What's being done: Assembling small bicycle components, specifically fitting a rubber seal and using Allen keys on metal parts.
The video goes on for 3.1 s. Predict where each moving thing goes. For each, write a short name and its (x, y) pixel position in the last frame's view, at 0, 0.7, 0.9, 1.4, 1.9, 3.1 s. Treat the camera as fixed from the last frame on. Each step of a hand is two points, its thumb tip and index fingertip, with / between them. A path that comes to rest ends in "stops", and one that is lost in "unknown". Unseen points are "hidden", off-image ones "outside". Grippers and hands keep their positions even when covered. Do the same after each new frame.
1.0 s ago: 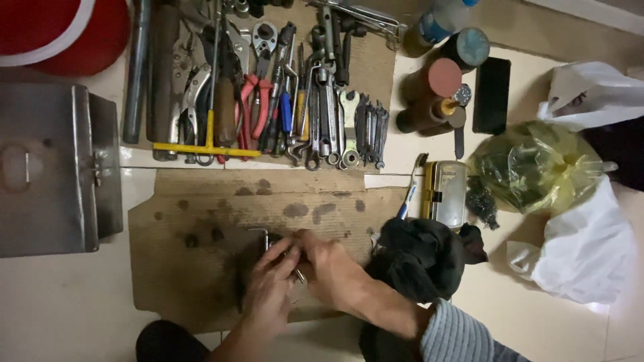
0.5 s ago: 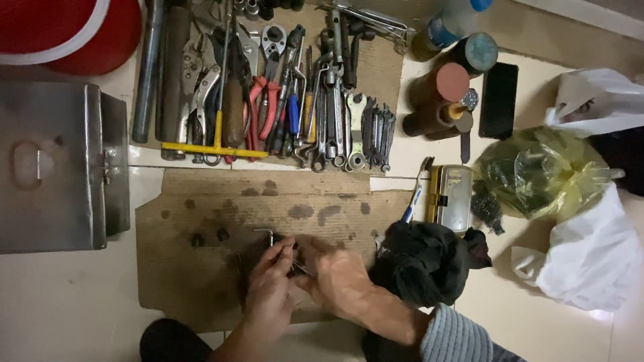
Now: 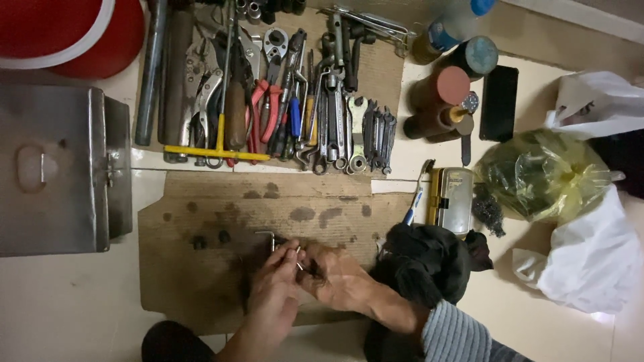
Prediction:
bunch of small Allen keys: (300, 263) (299, 259) (295, 255) (297, 259) (305, 258) (307, 244)
left hand: (290, 252)/(297, 242) (285, 244)/(293, 231) (275, 243)/(291, 231) (286, 246)/(294, 232) (297, 245)/(304, 236) (303, 245)/(299, 229)
right hand: (303, 275)/(301, 265) (301, 265)/(306, 278) (299, 260)/(303, 276) (297, 264)/(299, 273) (298, 265)/(298, 266) (318, 256)/(304, 235)

